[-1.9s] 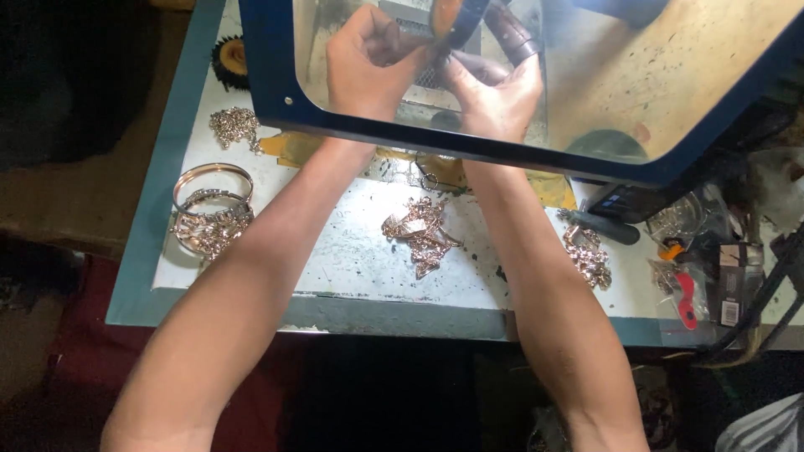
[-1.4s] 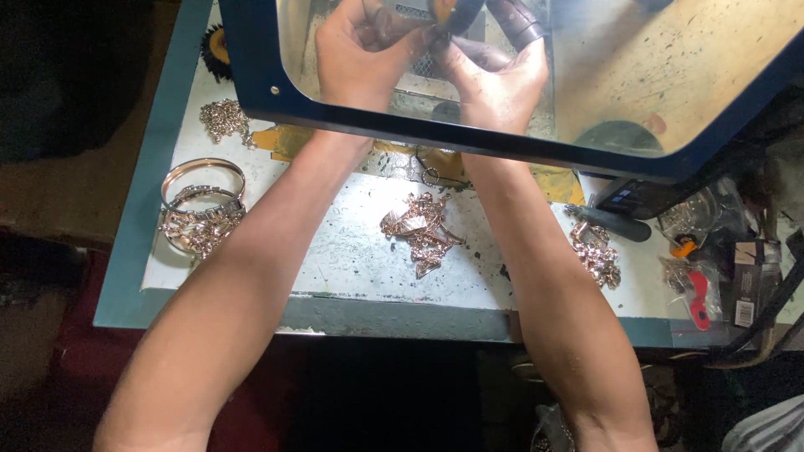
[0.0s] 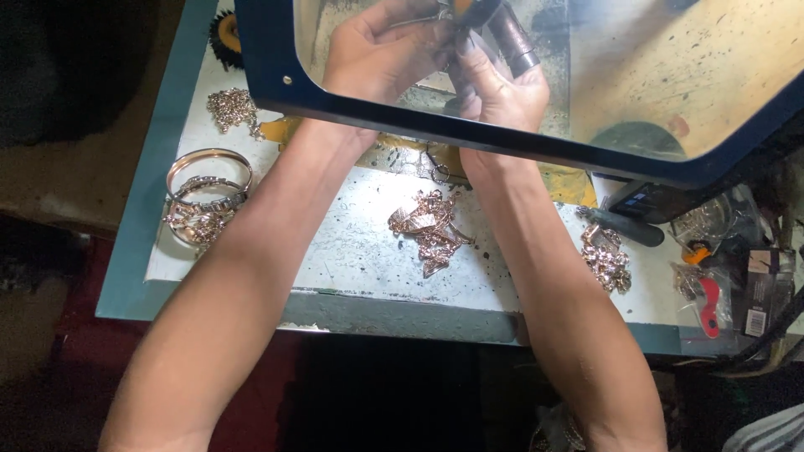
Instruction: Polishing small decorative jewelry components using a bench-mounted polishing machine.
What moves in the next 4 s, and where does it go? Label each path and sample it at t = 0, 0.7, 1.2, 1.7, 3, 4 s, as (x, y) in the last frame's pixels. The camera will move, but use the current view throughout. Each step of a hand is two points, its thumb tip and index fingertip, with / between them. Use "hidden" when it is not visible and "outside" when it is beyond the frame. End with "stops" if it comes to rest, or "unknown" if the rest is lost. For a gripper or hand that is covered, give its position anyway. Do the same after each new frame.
left hand: (453, 31)/(441, 7) (458, 35)/(458, 21) (449, 38)/outside (461, 31)/(451, 27) (457, 52)/(459, 18) (450, 42)/(450, 17)
right hand: (459, 40)/(491, 1) (470, 45)/(507, 3) (452, 54)/outside (468, 42)/(503, 5) (459, 67)/outside (457, 54)/(507, 1)

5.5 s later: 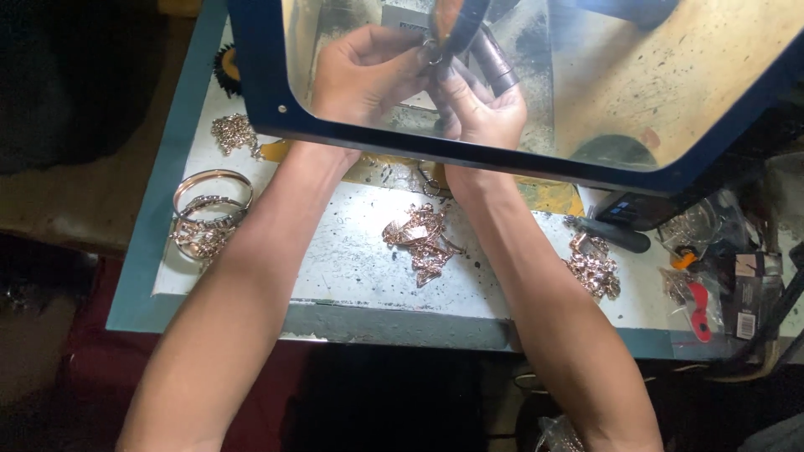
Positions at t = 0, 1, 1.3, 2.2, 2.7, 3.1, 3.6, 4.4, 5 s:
small metal ring: (432, 53) (441, 65) (446, 60) (436, 56) (442, 76) (445, 63) (439, 64) (432, 53) (449, 65)
left hand: (432, 52)/(425, 37) (436, 69)/(443, 47) (442, 64)/(436, 50) (433, 64)/(433, 32) (436, 72)/(438, 63) (436, 60)/(439, 51) (433, 67)/(439, 35) (432, 58)/(420, 31) (443, 77)/(446, 50)
right hand: (440, 68)/(472, 28) (444, 83)/(490, 18) (452, 68)/(486, 22) (442, 69)/(484, 21) (451, 74)/(510, 22) (458, 66)/(495, 28) (439, 79)/(501, 13) (440, 70)/(478, 29) (455, 82)/(495, 23)

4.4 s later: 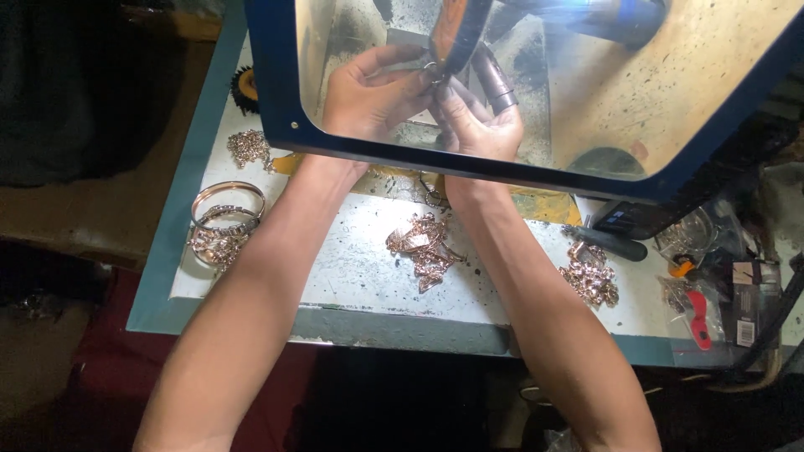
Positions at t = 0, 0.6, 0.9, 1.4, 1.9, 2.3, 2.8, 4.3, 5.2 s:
small metal ring: (433, 73) (448, 84) (442, 78) (444, 86) (447, 94) (448, 89) stops
left hand: (432, 78)/(422, 53) (443, 94)/(445, 70) (441, 80)/(427, 57) (438, 97)/(434, 51) (432, 103)/(433, 82) (440, 100)/(435, 82) (442, 93)/(439, 78) (435, 87)/(434, 73) (433, 88)/(436, 71)
right hand: (440, 88)/(476, 50) (454, 99)/(492, 45) (446, 85)/(484, 50) (436, 105)/(487, 37) (439, 112)/(500, 38) (446, 106)/(470, 59) (453, 96)/(449, 83) (448, 94)/(477, 52) (451, 100)/(483, 50)

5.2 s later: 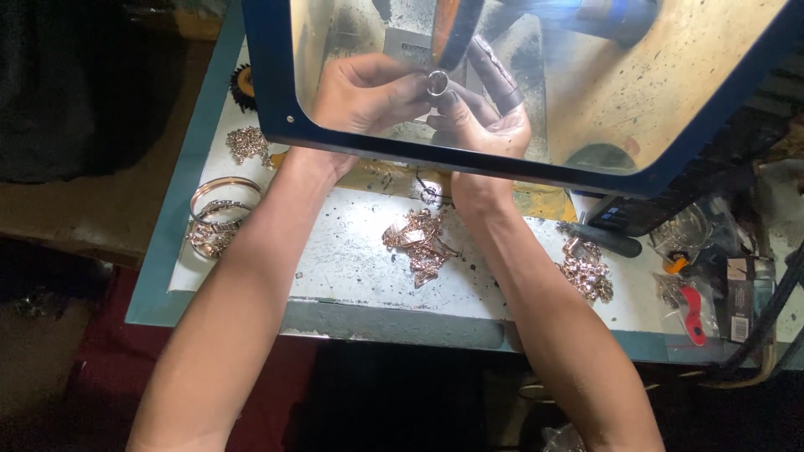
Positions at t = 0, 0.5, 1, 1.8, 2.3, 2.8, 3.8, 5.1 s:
left hand: (426, 85)/(429, 69) (427, 79)/(421, 43) (432, 79)/(428, 70) (432, 78)/(423, 75) (431, 81)/(429, 73) (426, 77)/(428, 79) (434, 77)/(430, 65) (437, 74)/(434, 64)

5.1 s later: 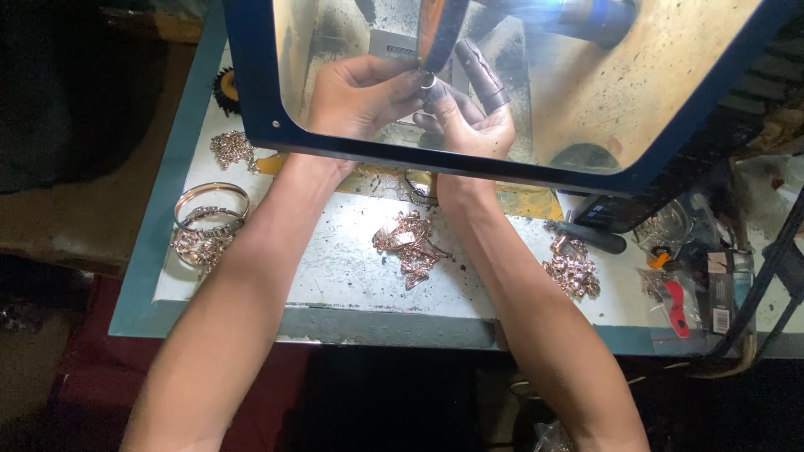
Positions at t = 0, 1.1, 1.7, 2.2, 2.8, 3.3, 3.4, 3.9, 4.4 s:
right hand: (428, 85)/(462, 46) (414, 94)/(461, 42) (424, 90)/(461, 50) (427, 85)/(458, 50) (430, 87)/(458, 55) (426, 94)/(460, 51) (429, 91)/(459, 50) (423, 93)/(458, 48) (419, 79)/(452, 53)

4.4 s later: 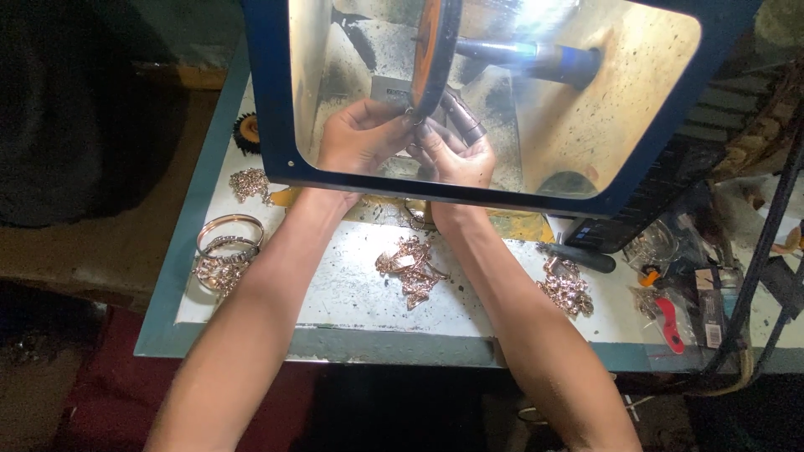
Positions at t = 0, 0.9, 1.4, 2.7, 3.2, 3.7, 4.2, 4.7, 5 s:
left hand: (418, 120)/(406, 107) (424, 119)/(397, 106) (422, 111)/(392, 110) (426, 119)/(416, 109) (417, 116)/(406, 106) (422, 125)/(405, 91) (416, 123)/(397, 103) stops
right hand: (413, 120)/(443, 96) (418, 126)/(455, 89) (414, 117)/(455, 89) (418, 122)/(458, 92) (411, 120)/(457, 88) (426, 132)/(437, 120) (418, 125)/(460, 96) (418, 121)/(461, 92) (416, 122)/(458, 89)

